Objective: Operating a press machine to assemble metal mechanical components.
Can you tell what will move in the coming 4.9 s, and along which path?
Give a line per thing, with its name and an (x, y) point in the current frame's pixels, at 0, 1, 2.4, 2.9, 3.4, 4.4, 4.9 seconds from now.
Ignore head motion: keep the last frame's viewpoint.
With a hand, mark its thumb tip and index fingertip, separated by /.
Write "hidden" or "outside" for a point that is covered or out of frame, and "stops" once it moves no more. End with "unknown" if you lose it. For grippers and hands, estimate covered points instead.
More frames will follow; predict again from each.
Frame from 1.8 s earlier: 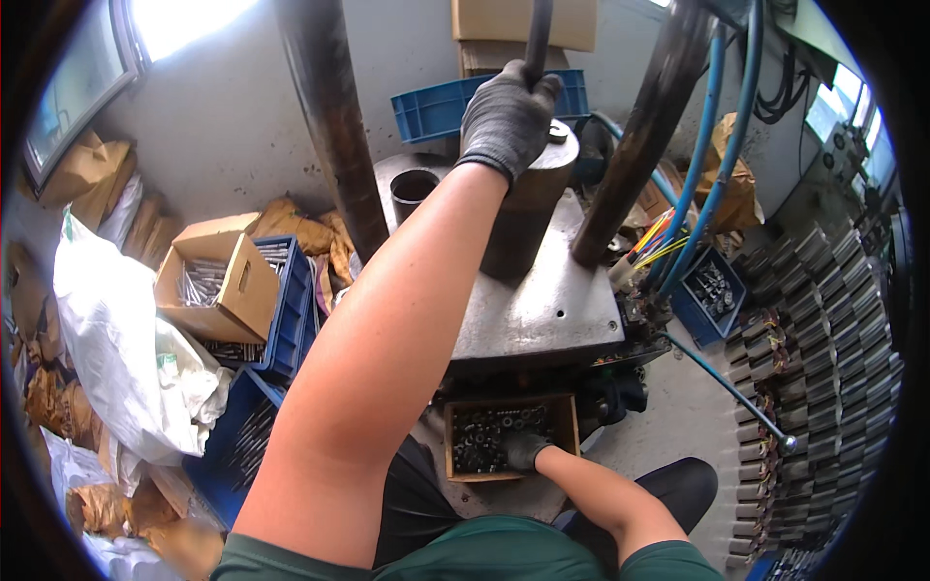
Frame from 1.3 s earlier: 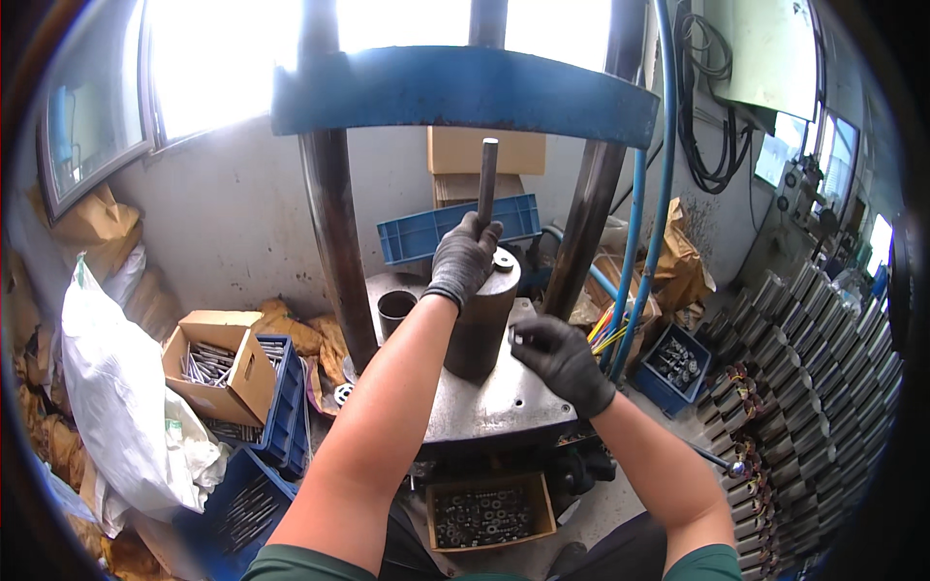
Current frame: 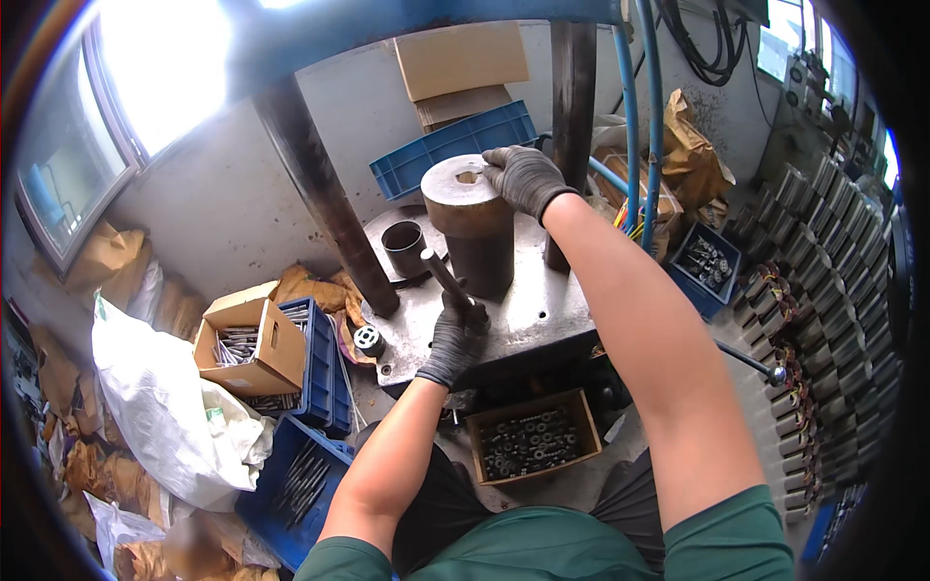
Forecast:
steel pressing tube: (445, 279) (399, 299) (393, 104) (411, 85) (410, 89) (439, 82) (477, 64)
rotor and shaft assembly: (471, 308) (489, 322) (461, 154) (470, 147) (472, 147) (481, 146) (491, 145)
blue press lever with ball knob: (741, 357) (741, 357) (741, 357) (741, 357) (741, 357) (701, 271) (708, 299)
left hand: (475, 300)/(468, 286) (451, 313)/(468, 300) (435, 110)/(435, 120) (456, 102)/(455, 111) (452, 102)/(450, 113) (471, 104)/(466, 111) (496, 99)/(479, 105)
right hand: (490, 168)/(491, 152) (568, 427)/(564, 415) (548, 443)/(542, 433) (551, 442)/(546, 434) (582, 439)/(578, 423) (706, 184)/(720, 165) (744, 257)/(743, 239)

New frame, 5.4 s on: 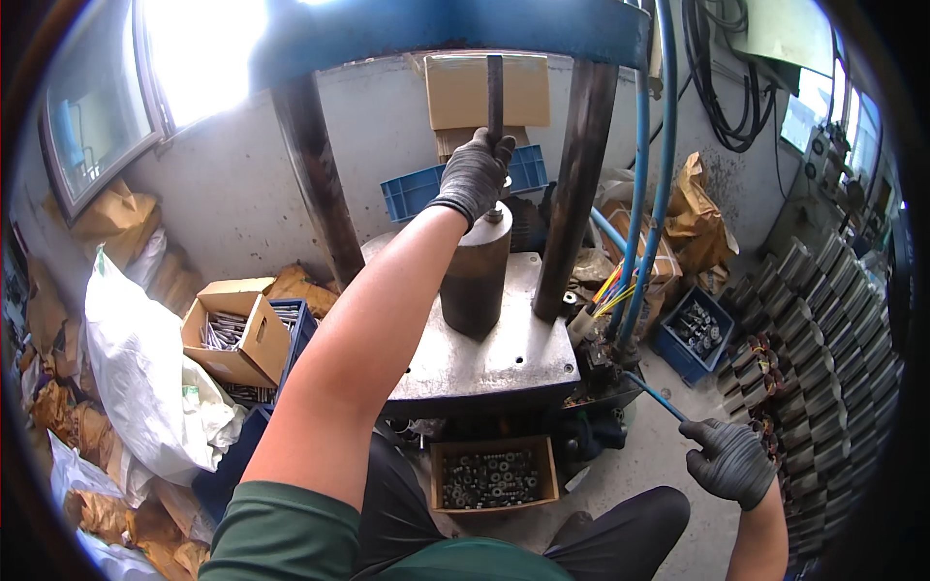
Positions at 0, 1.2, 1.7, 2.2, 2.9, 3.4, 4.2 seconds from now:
blue press lever with ball knob: (666, 404) (666, 425) (686, 355) (662, 433) (667, 420) (666, 422) (686, 342)
right hand: (697, 454)/(690, 426) (679, 499)/(681, 489) (736, 278)/(743, 254) (665, 514)/(667, 501) (681, 483)/(680, 473) (682, 483)/(682, 474) (712, 248)/(728, 260)

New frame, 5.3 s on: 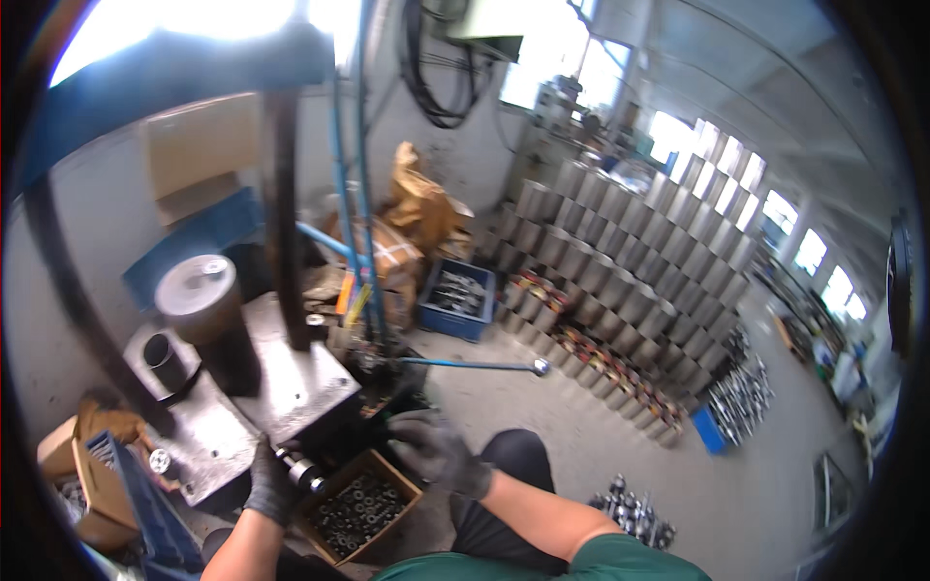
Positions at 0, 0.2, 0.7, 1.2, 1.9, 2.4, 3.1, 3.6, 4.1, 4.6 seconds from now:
rotor and shaft assembly: (301, 471) (326, 504) (354, 466) (635, 470) (612, 520) hidden hidden hidden hidden hidden
left hand: (263, 431)/(282, 446) (312, 466)/(321, 470) (334, 472)/(339, 456) (354, 494)/(362, 485) (367, 510)/(370, 497) (345, 506)/(339, 490) (351, 456)/(341, 435) (125, 456)/(120, 450) outside outside
right hand: (397, 445)/(396, 424) (354, 468)/(344, 480) (391, 456)/(380, 467) (639, 461)/(636, 463) (646, 475)/(644, 458) (612, 480)/(619, 485) (588, 409)/(589, 400) (431, 400)/(435, 392) (426, 389)/(412, 387) (418, 406)/(411, 408)

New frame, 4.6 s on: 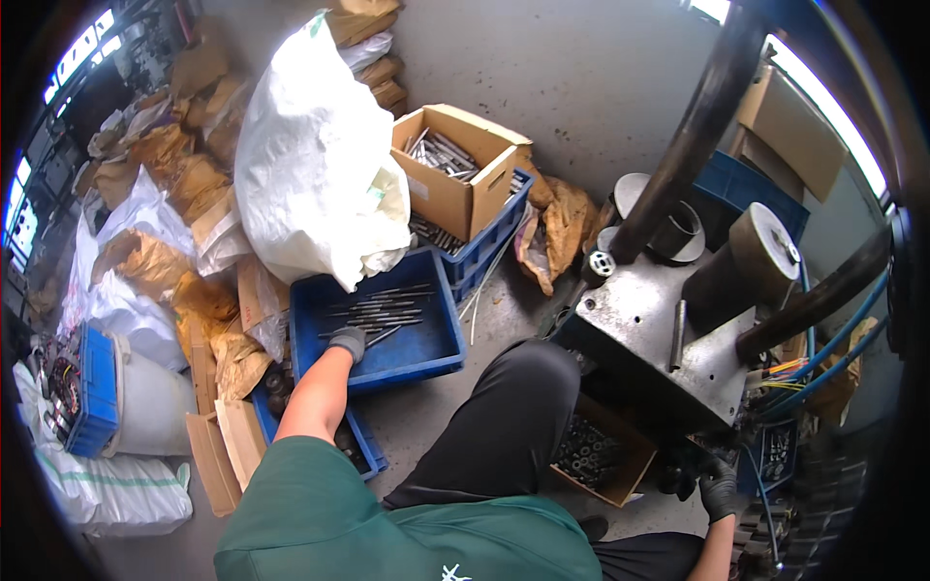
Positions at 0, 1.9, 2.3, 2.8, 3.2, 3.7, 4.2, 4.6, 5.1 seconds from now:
thin steel shaft: (375, 340) (633, 297) (681, 461) (700, 464) (713, 465) (728, 466) (724, 467) (718, 468) hidden
slotted round rotor core: (600, 266) (605, 257) (630, 301) (660, 362) (682, 417) (679, 425) (672, 437) (670, 441) (680, 419)
slotted round rotor core: hidden hidden hidden hidden (681, 430) (682, 436) (672, 449) (665, 453) (700, 463)
left hand: (374, 336)/(372, 325) (607, 283)/(612, 272) (652, 421)/(668, 414) (666, 436)/(708, 422) (681, 433)/(681, 410) (673, 446)/(675, 423) (667, 456)/(670, 428) (663, 464)/(663, 436) (687, 414)/(669, 426)
right hand: (704, 474)/(702, 469) (682, 470)/(682, 464) (672, 451)/(690, 410) (663, 427)/(665, 414) (669, 446)/(682, 437) (666, 452)/(683, 447) (651, 464)/(672, 457) (644, 469)/(663, 457) (693, 479)/(688, 464)

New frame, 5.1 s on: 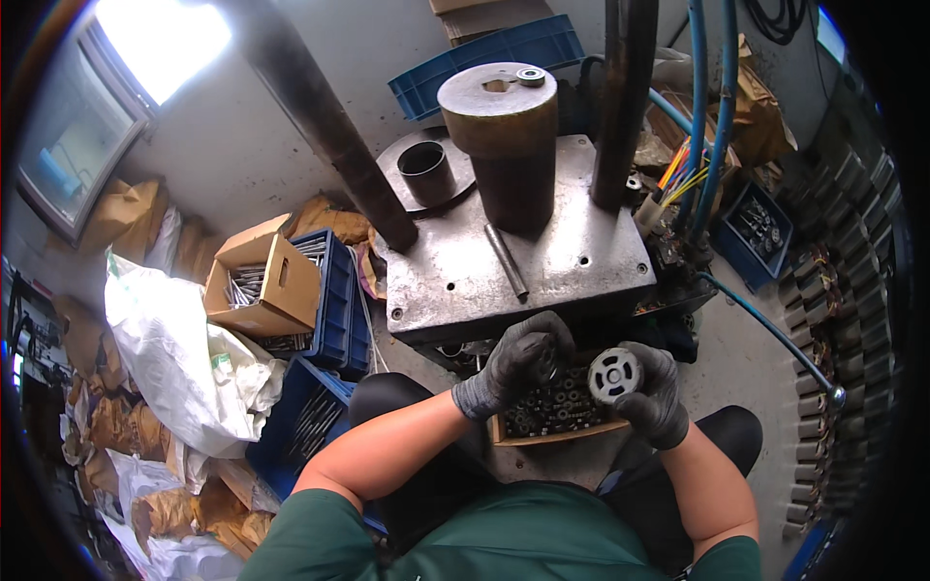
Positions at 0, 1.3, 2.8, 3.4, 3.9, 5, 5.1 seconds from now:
thin steel shaft: hidden hidden (558, 236) (550, 253) stops
slotted round rotor core: (543, 356) hidden (386, 277) stops
slotted round rotor core: (615, 376) (595, 341) (494, 230) (565, 268) (608, 303) (612, 348) (611, 352)
dark blue rag: hidden hidden hidden (674, 340) (679, 342) (629, 340) (632, 341)
left hand: (556, 339)/(563, 353) (457, 278)/(432, 246) (489, 232)/(480, 228) (567, 269)/(544, 257) (603, 308)/(593, 290) (636, 365)/(622, 334) (635, 373)/(626, 337)
right hand: (609, 406)/(608, 381) (586, 363)/(592, 352) (591, 241)/(587, 219) (683, 347)/(689, 341) (686, 313)/(676, 316) (635, 343)/(629, 325) (627, 348)/(622, 326)

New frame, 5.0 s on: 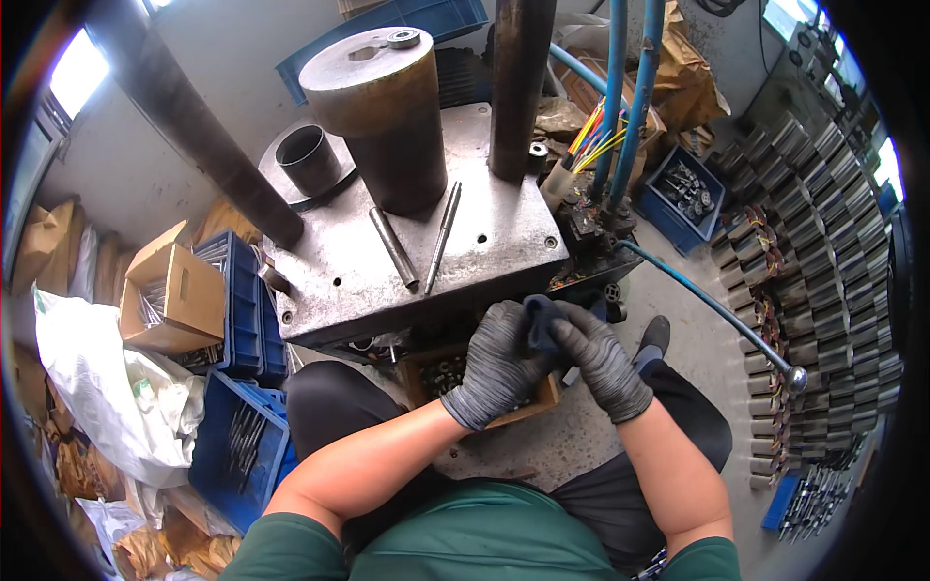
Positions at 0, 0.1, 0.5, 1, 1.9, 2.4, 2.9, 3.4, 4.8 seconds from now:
slotted round rotor core: (526, 331) (525, 336) (549, 341) (560, 342) (539, 319) (530, 329) (526, 311) (541, 345) (556, 327)
dark blue rag: (543, 322) (547, 324) (564, 308) (571, 297) (582, 295) (557, 308) (574, 292) (556, 316) (566, 305)
left hand: (556, 347)/(536, 315) (555, 357)/(541, 319) (564, 360)/(551, 327) (562, 356)/(556, 323) (528, 342)/(524, 302) (539, 344)/(539, 313) (524, 316)/(534, 305) (543, 348)/(557, 344) (552, 344)/(540, 302)
right hand: (550, 327)/(543, 305) (540, 333)/(535, 306) (564, 324)/(554, 308) (582, 308)/(561, 301) (601, 302)/(580, 289) (563, 320)/(545, 289) (580, 308)/(568, 289) (572, 331)/(552, 301) (581, 318)/(557, 294)

